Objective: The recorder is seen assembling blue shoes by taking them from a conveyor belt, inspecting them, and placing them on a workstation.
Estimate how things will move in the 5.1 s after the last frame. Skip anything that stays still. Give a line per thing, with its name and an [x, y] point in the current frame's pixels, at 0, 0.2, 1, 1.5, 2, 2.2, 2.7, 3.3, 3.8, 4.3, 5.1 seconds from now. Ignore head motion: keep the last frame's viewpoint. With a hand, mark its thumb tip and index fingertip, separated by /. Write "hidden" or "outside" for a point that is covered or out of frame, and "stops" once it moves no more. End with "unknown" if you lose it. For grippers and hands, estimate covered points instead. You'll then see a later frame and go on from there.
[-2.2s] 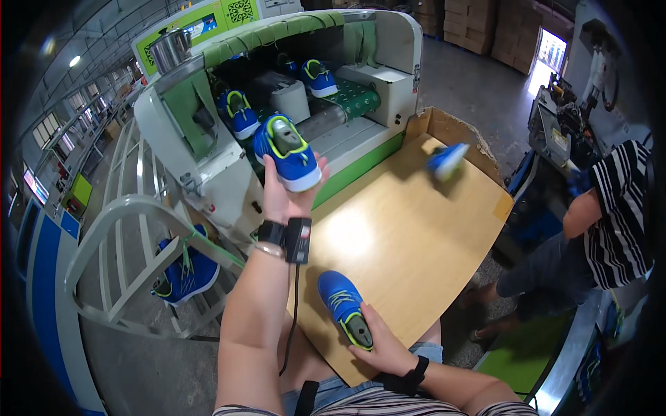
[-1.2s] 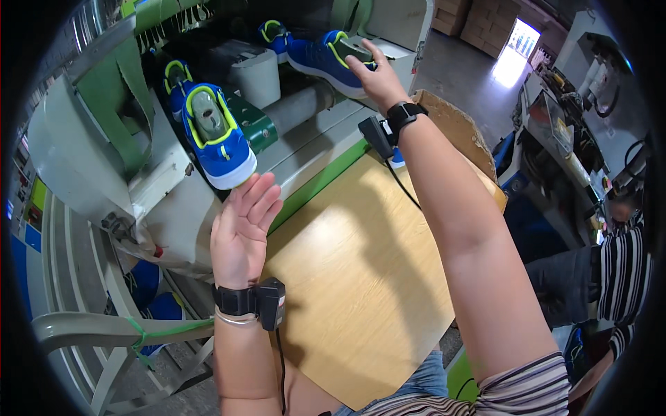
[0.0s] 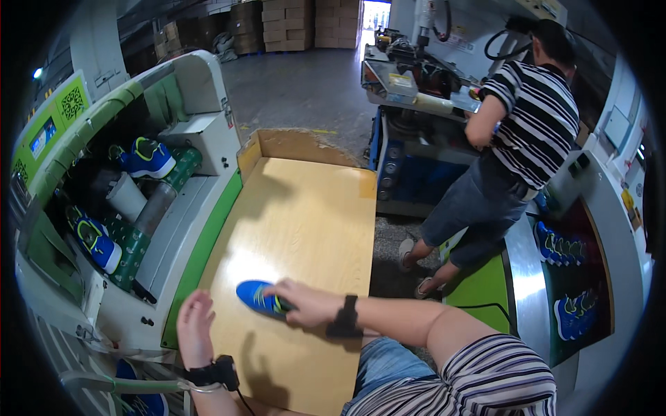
blue sneaker with lime trim: [265, 298] [278, 359] [279, 363] [281, 362] [291, 365] [291, 368] [291, 369] [288, 367] [286, 375] stops
blue sneaker with lime trim: hidden hidden [267, 213] [267, 213] [267, 213] [255, 211] [278, 251] [301, 314] [273, 342] [273, 339] [294, 342]
blue sneaker with lime trim: hidden hidden hidden hidden hidden hidden hidden hidden [258, 189] [258, 189] [260, 218]
left hand: [196, 304]/[199, 292] [252, 341]/[248, 332] [259, 343]/[252, 334] [262, 342]/[254, 333] [259, 338]/[251, 328] [263, 345]/[253, 332] [263, 343]/[253, 332] [258, 336]/[245, 322] [259, 340]/[245, 322] [264, 342]/[248, 322] [262, 351]/[246, 324]
right hand: [291, 318]/[268, 295] [304, 378]/[280, 361] [297, 378]/[282, 351] [299, 379]/[285, 352] [260, 324]/[256, 304] [264, 212]/[257, 180] [314, 264]/[310, 244] [285, 318]/[279, 297] [287, 358]/[276, 327] [287, 356]/[279, 330] [263, 236]/[280, 227]

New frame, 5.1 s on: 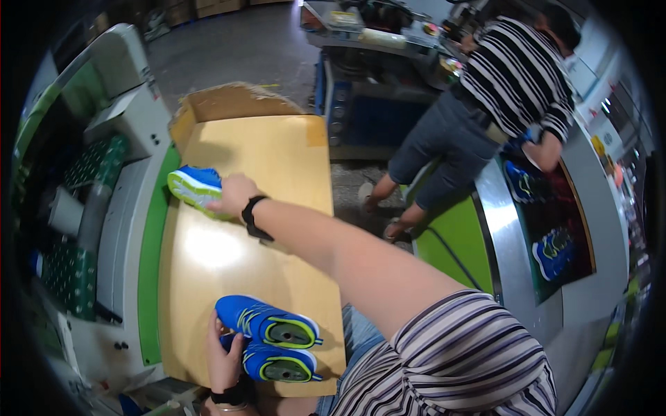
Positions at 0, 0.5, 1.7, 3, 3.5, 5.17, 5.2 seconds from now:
blue sneaker with lime trim: [268, 321] [268, 321] [258, 319] [50, 194] stops
blue sneaker with lime trim: [200, 190] [315, 262] [57, 278] [36, 290] stops
blue sneaker with lime trim: hidden hidden [298, 140] [226, 233] [270, 340] [268, 326] [268, 326]
left hand: [239, 338]/[216, 312] [211, 338]/[189, 320] [78, 301]/[84, 276] [195, 327]/[195, 314] [221, 328]/[215, 314] [227, 330]/[225, 317] [228, 329]/[226, 317]
right hand: [210, 209]/[227, 194] [298, 269]/[305, 250] [293, 337]/[270, 307] [254, 241]/[240, 200] [303, 347]/[280, 311] [306, 342]/[284, 311] [305, 339]/[285, 310]

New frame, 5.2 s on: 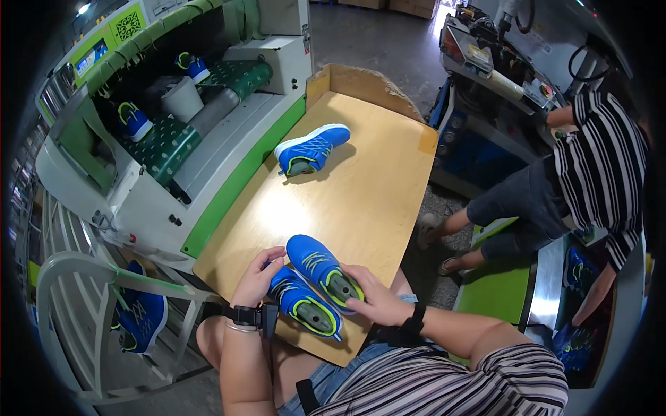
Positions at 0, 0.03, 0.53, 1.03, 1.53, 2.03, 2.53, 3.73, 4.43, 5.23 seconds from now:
blue sneaker with lime trim: [312, 149] [312, 149] [312, 149] [324, 161] [343, 227] [344, 229] [350, 226] [355, 217] [358, 220] [366, 222]
left hand: [282, 260]/[285, 250] [283, 260]/[285, 251] [292, 263]/[292, 253] [293, 261]/[292, 250] [289, 258]/[286, 247] [289, 257]/[285, 246] [288, 261]/[283, 243] [324, 238]/[324, 213] stops
right hand: [346, 301]/[344, 266] [347, 298]/[344, 266] [270, 157]/[276, 138] [327, 166]/[344, 140] [370, 244]/[352, 213] [369, 247]/[350, 216] [376, 241]/[358, 207] [373, 241]/[358, 205] [370, 241]/[357, 208] [371, 232]/[381, 206]

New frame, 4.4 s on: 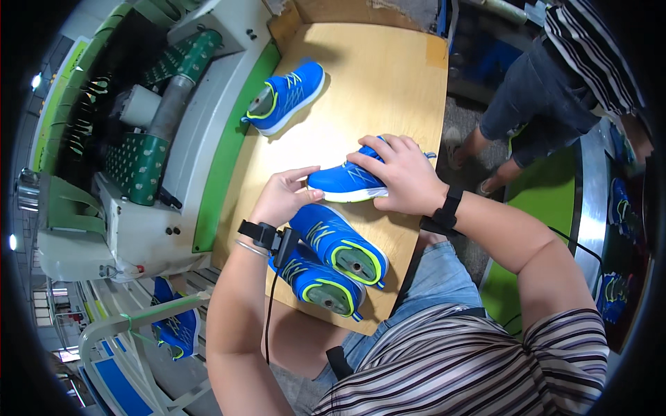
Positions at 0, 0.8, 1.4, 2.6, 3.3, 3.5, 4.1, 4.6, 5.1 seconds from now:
blue sneaker with lime trim: [356, 178] [367, 177] [363, 179] [355, 194] [98, 83] [140, 77] [125, 84] [112, 90] [112, 90]
blue sneaker with lime trim: [286, 97] [286, 97] [286, 97] [286, 97] [286, 97] [286, 97] [334, 161] [350, 176] [349, 178]
blue sneaker with lime trim: hidden [336, 73] [336, 73] [123, 161] [112, 167] stops
blue sneaker with lime trim: hidden hidden hidden hidden hidden hidden [272, 104] [272, 104] [286, 90]
left hand: [322, 194]/[319, 170] [323, 201]/[318, 170] [307, 176]/[303, 162] [105, 154]/[130, 151] [224, 239]/[221, 232] [249, 228]/[238, 218] [251, 227]/[249, 217] [259, 230]/[258, 221] [244, 217]/[247, 204]
right hand: [381, 194]/[356, 159] [379, 185]/[388, 147] [379, 190]/[390, 147] [386, 221]/[384, 174] [197, 50]/[211, 11] [182, 59]/[170, 27] [353, 164]/[336, 180] [366, 198]/[337, 162] [296, 86]/[304, 54]

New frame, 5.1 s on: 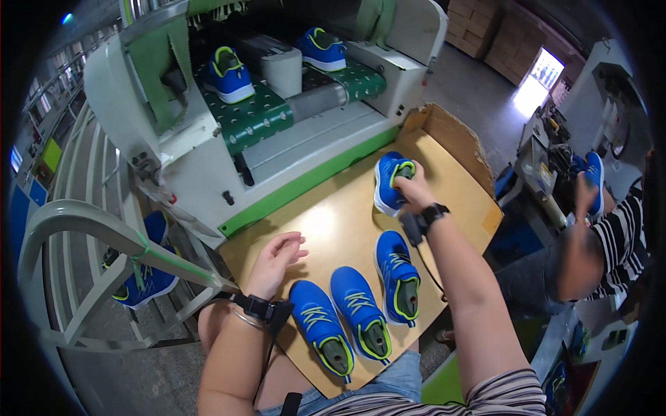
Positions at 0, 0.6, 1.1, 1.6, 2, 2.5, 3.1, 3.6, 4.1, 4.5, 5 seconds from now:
blue sneaker with lime trim: [360, 313] [360, 313] [360, 313] [360, 313] [360, 313] [360, 313] [351, 308] [351, 307] [359, 86] [324, 68] [324, 68]
blue sneaker with lime trim: [398, 276] [396, 274] [408, 212] [343, 60] stops
blue sneaker with lime trim: [393, 182] [271, 107] [255, 90] stops
blue sneaker with lime trim: hidden hidden hidden [442, 178] [442, 178] [400, 220] [305, 182] [268, 124] [231, 108] stops
left hand: [295, 244]/[299, 234] [236, 115]/[290, 115] [264, 166]/[285, 156] [300, 235]/[302, 227] [299, 243]/[299, 234] [307, 241]/[312, 233] [263, 178]/[312, 177] [265, 161]/[282, 163] [250, 174]/[277, 162] [247, 178]/[271, 154] [292, 220]/[288, 209]
right hand: [393, 181]/[409, 161] [391, 317]/[415, 279] [436, 229]/[439, 209] [337, 110]/[359, 80] [378, 225]/[383, 200] [390, 228]/[417, 210] [352, 343]/[371, 302] [356, 343]/[375, 302] [376, 88]/[389, 74] [346, 182]/[359, 152] [363, 344]/[366, 316]

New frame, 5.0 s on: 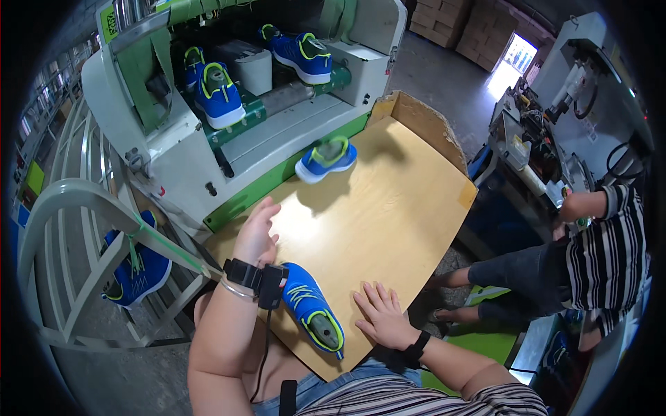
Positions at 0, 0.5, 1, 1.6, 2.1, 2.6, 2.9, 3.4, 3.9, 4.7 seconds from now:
blue sneaker with lime trim: [312, 309] [312, 309] [312, 309] [311, 303] [353, 232] [315, 65] [308, 57] stops
blue sneaker with lime trim: [326, 159] [326, 159] [331, 221] [280, 154] [234, 119] [225, 111] [217, 92] stops
blue sneaker with lime trim: hidden hidden hidden hidden hidden [347, 160] [347, 160] [377, 176] [385, 192] [292, 274]
left hand: [274, 205]/[270, 197] [279, 222]/[271, 212] [280, 218]/[273, 208] [240, 156]/[301, 145] [230, 149]/[261, 143] [231, 147]/[251, 138] [229, 154]/[248, 138] [279, 250]/[287, 237] [296, 277]/[285, 252] [292, 280]/[275, 246]
right hand: [357, 324]/[357, 295] [302, 155]/[339, 135] [348, 223]/[345, 194] [319, 346]/[320, 294] [373, 243]/[385, 214] [317, 67]/[337, 48] [327, 142]/[339, 120] [353, 171]/[383, 160] [391, 179]/[406, 166] [323, 256]/[332, 228]

